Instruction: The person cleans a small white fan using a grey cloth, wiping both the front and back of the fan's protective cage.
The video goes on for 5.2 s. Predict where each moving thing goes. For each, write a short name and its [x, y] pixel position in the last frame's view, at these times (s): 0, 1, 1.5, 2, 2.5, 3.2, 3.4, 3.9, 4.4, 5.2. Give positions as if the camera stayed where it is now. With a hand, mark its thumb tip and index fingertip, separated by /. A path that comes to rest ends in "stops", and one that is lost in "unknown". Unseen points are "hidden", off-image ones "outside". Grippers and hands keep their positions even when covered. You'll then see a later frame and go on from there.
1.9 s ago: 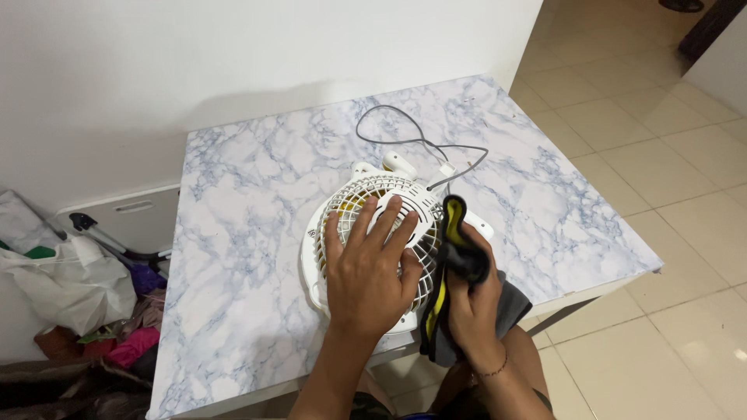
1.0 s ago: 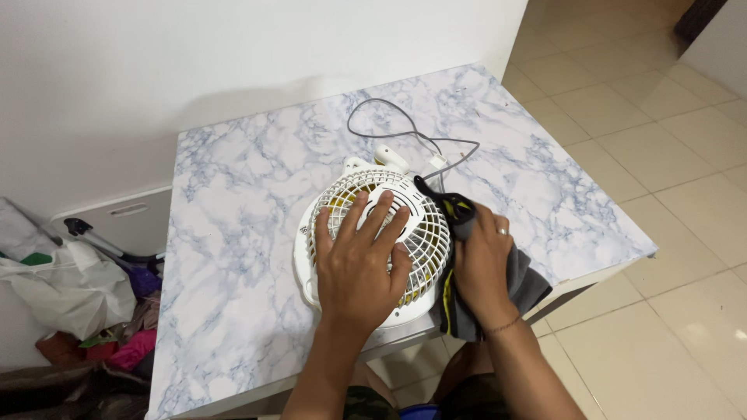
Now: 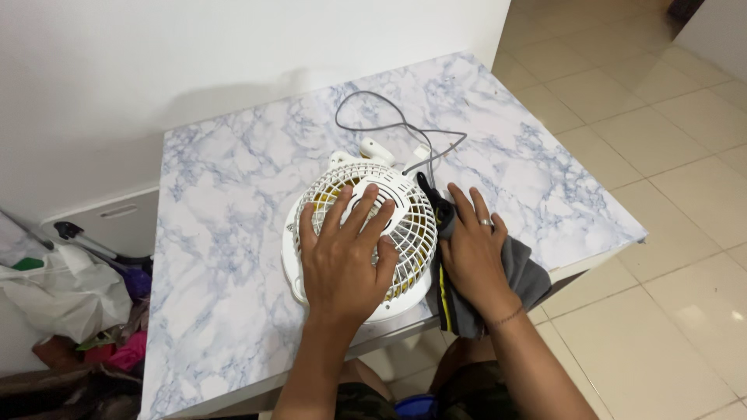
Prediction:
small yellow, blue and white corded fan: [362, 238] [364, 238] [364, 238] [364, 238] [365, 238] [368, 238] [368, 237] [365, 231] [366, 223] [367, 250]
grey and yellow cloth: [479, 264] [461, 257] [452, 241] [443, 250] [451, 231] [485, 269] [481, 274] [481, 267] [457, 264] [387, 226]
left hand: [383, 239]/[389, 205] [386, 241]/[386, 204] [388, 238]/[392, 205] [383, 241]/[384, 217] [383, 242]/[393, 206] [388, 230]/[390, 200] [397, 229]/[385, 196] [393, 323]/[404, 263] [394, 294]/[401, 268] [305, 290]/[284, 255]
right hand: [443, 241]/[443, 216] [415, 255]/[418, 227] [429, 227]/[423, 209] [408, 252]/[407, 214] [440, 193]/[435, 187] [443, 266]/[458, 228] [438, 277]/[454, 255] [460, 244]/[465, 232] [431, 262]/[431, 230] [338, 319]/[304, 270]

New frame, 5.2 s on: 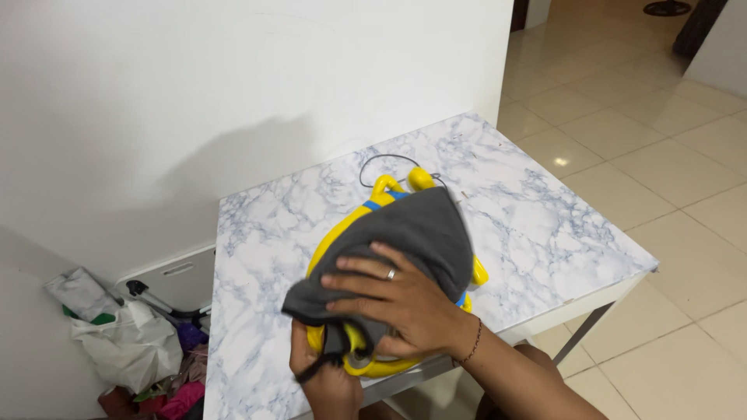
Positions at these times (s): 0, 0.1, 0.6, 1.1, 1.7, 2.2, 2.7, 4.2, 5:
small yellow, blue and white corded fan: [385, 283] [385, 284] [378, 278] [388, 268] [390, 279] [378, 269] [376, 266] [376, 261] [369, 257]
grey and yellow cloth: [397, 259] [394, 257] [426, 250] [445, 272] [396, 242] [439, 249] [445, 295] [426, 239] [409, 308]
left hand: [333, 320]/[315, 291] [338, 324]/[318, 293] [325, 297]/[319, 277] [381, 303]/[318, 270] [376, 312]/[322, 282] [356, 300]/[305, 275] [350, 295]/[299, 269] [350, 287]/[306, 256] [335, 286]/[293, 262]
right hand: [360, 339]/[331, 299] [363, 338]/[332, 303] [386, 274]/[393, 217] [406, 298]/[431, 243] [363, 293]/[334, 244] [405, 257]/[420, 212] [412, 322]/[422, 269] [405, 244]/[401, 208] [380, 350]/[361, 308]

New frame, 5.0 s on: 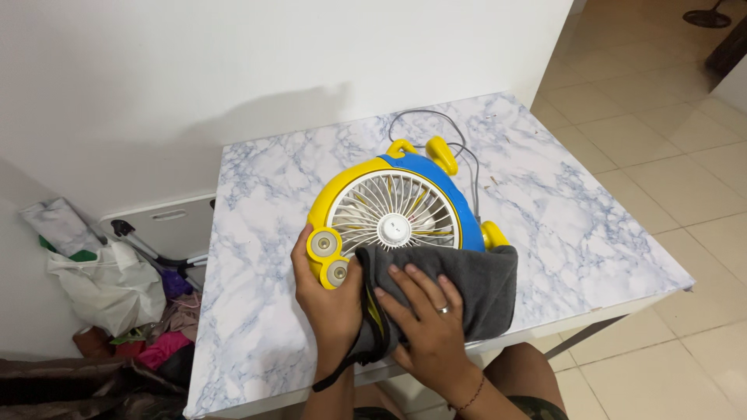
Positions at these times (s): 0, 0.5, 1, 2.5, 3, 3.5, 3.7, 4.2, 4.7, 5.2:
small yellow, blue and white corded fan: [394, 233] [403, 238] [413, 243] [403, 226] [393, 224] [397, 224] [403, 225] [406, 227] [398, 233] [404, 235]
grey and yellow cloth: [432, 294] [481, 252] [455, 209] [476, 246] [483, 240] [493, 241] [494, 246] [525, 235] [490, 258] [516, 235]
left hand: [353, 259]/[311, 227] [367, 268]/[320, 230] [387, 277]/[309, 226] [402, 250]/[388, 220] [390, 251]/[381, 221] [384, 239]/[379, 216] [433, 248]/[433, 221] [450, 293]/[456, 253] [441, 289]/[432, 225] [443, 275]/[415, 222]
right hand: [393, 333]/[382, 287] [457, 268]/[471, 211] [424, 222]/[411, 163] [460, 274]/[474, 226] [458, 261]/[471, 214] [485, 222]/[476, 212] [485, 231]/[470, 240] [530, 223]/[527, 211] [480, 257]/[497, 236] [521, 232]/[507, 237]

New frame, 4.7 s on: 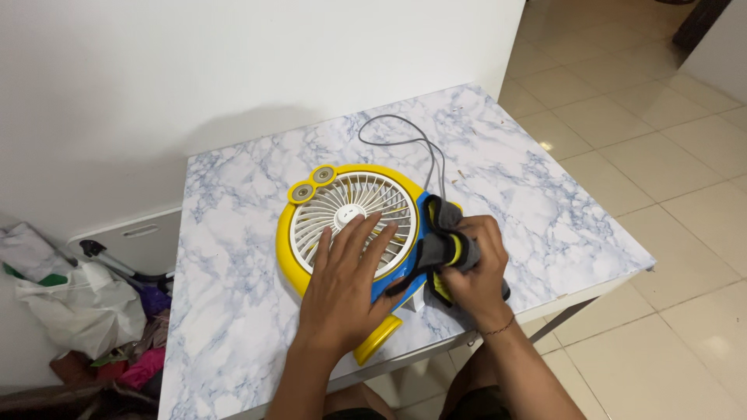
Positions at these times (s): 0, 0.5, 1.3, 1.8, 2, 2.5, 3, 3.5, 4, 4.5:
grey and yellow cloth: [453, 254] [478, 229] [443, 315] [439, 316] [443, 314] [450, 311] [441, 311] [445, 310] [452, 317] [398, 304]
left hand: [402, 291]/[390, 226] [404, 276]/[375, 224] [379, 264]/[374, 222] [377, 267]/[374, 225] [378, 267]/[375, 226] [378, 268]/[375, 227] [378, 268]/[376, 227] [377, 270]/[375, 228] [377, 271]/[376, 228] [375, 277]/[371, 229]
right hand: [443, 254]/[457, 232] [482, 225]/[470, 231] [441, 320]/[445, 303] [424, 313]/[424, 289] [433, 311]/[435, 294] [445, 320]/[438, 308] [429, 314]/[432, 305] [434, 312]/[438, 314] [448, 319]/[452, 317] [381, 308]/[392, 254]

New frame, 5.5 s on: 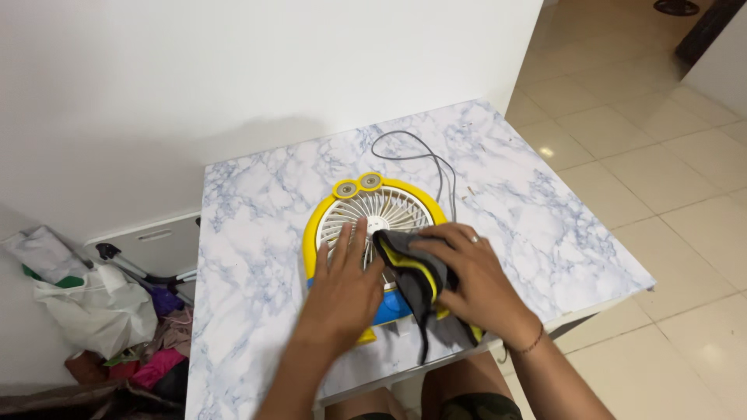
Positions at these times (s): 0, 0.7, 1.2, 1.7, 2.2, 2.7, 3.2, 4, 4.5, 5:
small yellow, blue and white corded fan: [376, 249] [371, 251] [371, 242] [367, 242] [367, 245] [365, 248] [361, 254] [366, 246] stops
grey and yellow cloth: [423, 274] [445, 247] [423, 266] [412, 225] [416, 257] [412, 221] [369, 201] [409, 228] [430, 265] [430, 276]
left hand: [378, 284]/[377, 260] [393, 299]/[397, 275] [390, 269]/[351, 229] [392, 279]/[362, 235] [388, 281]/[358, 236] [392, 282]/[359, 239] [389, 280]/[361, 243] [389, 283]/[354, 235] stops
right hand: [437, 295]/[416, 245] [449, 242]/[425, 208] [413, 301]/[409, 263] [410, 236]/[385, 194] [432, 288]/[399, 235] [372, 215]/[363, 191] [330, 241]/[299, 216] [423, 231]/[407, 208] [418, 273]/[422, 239] [417, 280]/[426, 257]

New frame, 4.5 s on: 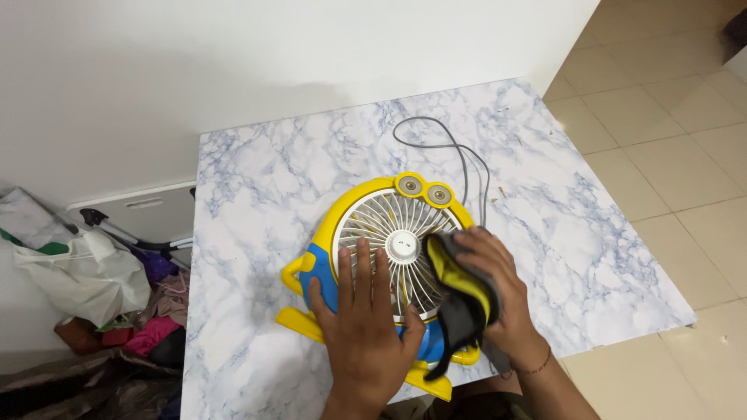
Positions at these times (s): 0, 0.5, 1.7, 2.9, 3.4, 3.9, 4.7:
small yellow, blue and white corded fan: [394, 266] [394, 265] [394, 263] [391, 264] [389, 264] [395, 271] [396, 287]
grey and yellow cloth: [462, 294] [462, 308] [464, 345] [423, 191] [449, 235] [475, 337] [475, 316]
left hand: [410, 307]/[379, 253] [410, 305]/[377, 250] [412, 304]/[377, 252] [415, 305]/[376, 253] [411, 303]/[374, 252] [409, 305]/[383, 257] [411, 332]/[393, 293]
right hand: [447, 301]/[456, 264] [446, 309]/[460, 286] [458, 370]/[463, 348] [419, 203]/[413, 173] [460, 256]/[455, 215] [463, 337]/[466, 315] [450, 331]/[462, 287]

